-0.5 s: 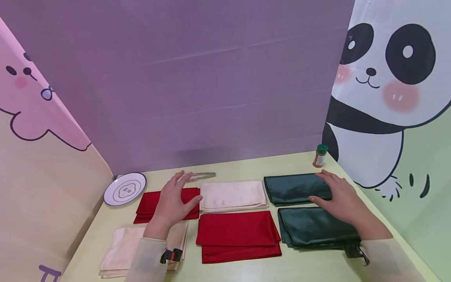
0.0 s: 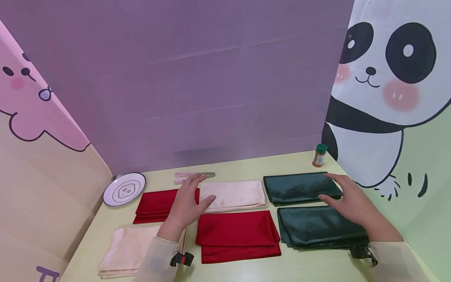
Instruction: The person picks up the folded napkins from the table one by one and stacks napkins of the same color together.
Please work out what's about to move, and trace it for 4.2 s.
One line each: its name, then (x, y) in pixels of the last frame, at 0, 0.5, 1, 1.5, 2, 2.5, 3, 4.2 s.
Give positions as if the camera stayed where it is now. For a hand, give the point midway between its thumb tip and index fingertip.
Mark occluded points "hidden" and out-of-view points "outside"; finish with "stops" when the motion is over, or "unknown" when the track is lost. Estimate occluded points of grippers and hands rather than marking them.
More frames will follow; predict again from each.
left hand: (220, 185) (236, 188) (247, 191) (258, 194) (269, 199) (279, 207) (287, 212) (292, 217)
right hand: (326, 184) (333, 187) (338, 191) (343, 195) (346, 200) (347, 204) (347, 211) (348, 207)

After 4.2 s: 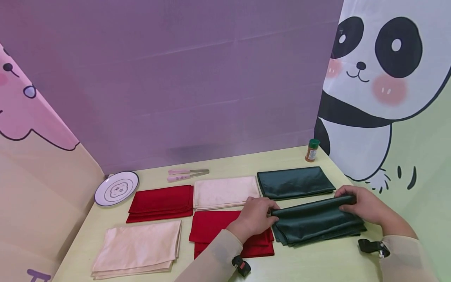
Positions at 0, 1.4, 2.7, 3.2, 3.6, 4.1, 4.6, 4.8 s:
dark green folded napkin: (317, 221) (313, 205) (301, 193) (298, 188) stops
left hand: (286, 212) (283, 196) (274, 182) (274, 180) (271, 177) (276, 177) (277, 181) (277, 180)
right hand: (340, 201) (343, 184) (333, 176) (331, 170) stops

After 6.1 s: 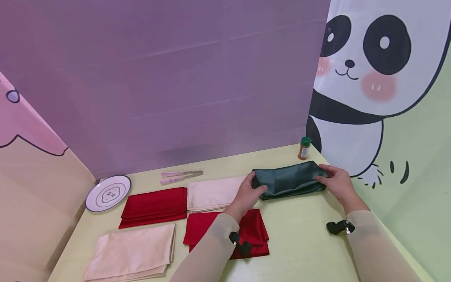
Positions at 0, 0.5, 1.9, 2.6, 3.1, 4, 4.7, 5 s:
left hand: (267, 177) (269, 178) (260, 175) (242, 182) (229, 189) (209, 203) (205, 207) (204, 209)
right hand: (322, 169) (323, 171) (323, 167) (308, 167) (293, 173) (279, 180) (267, 191) (265, 197)

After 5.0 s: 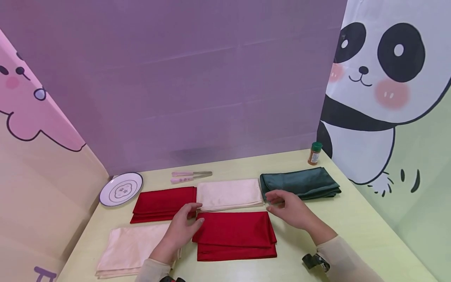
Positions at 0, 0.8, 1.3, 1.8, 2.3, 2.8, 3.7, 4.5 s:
left hand: (212, 209) (212, 217) (213, 221) (213, 223) (213, 220) (212, 213) (211, 209) (211, 209)
right hand: (274, 199) (271, 212) (272, 216) (275, 223) (276, 218) (275, 212) (272, 206) (273, 201)

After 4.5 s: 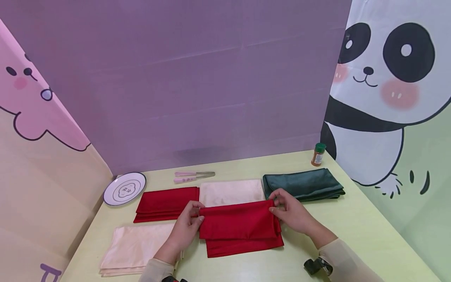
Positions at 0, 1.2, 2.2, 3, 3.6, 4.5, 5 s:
red folded napkin: (240, 228) (233, 218) (217, 211) (202, 207) (196, 207) (184, 203) (179, 202)
left hand: (214, 210) (208, 202) (193, 196) (181, 190) (175, 192) (164, 190) (161, 188)
right hand: (276, 202) (271, 194) (255, 187) (241, 183) (235, 184) (223, 181) (219, 181)

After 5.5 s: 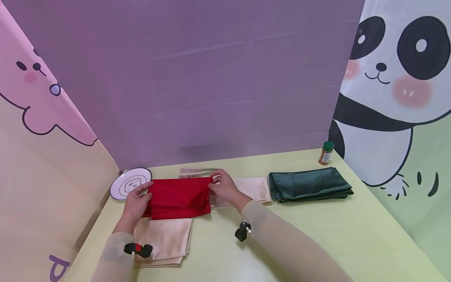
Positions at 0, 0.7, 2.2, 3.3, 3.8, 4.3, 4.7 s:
left hand: (164, 185) (159, 184) (158, 190) (157, 189) (154, 190) (152, 195) (150, 201)
right hand: (219, 179) (214, 181) (211, 185) (212, 186) (214, 185) (211, 190) (206, 196)

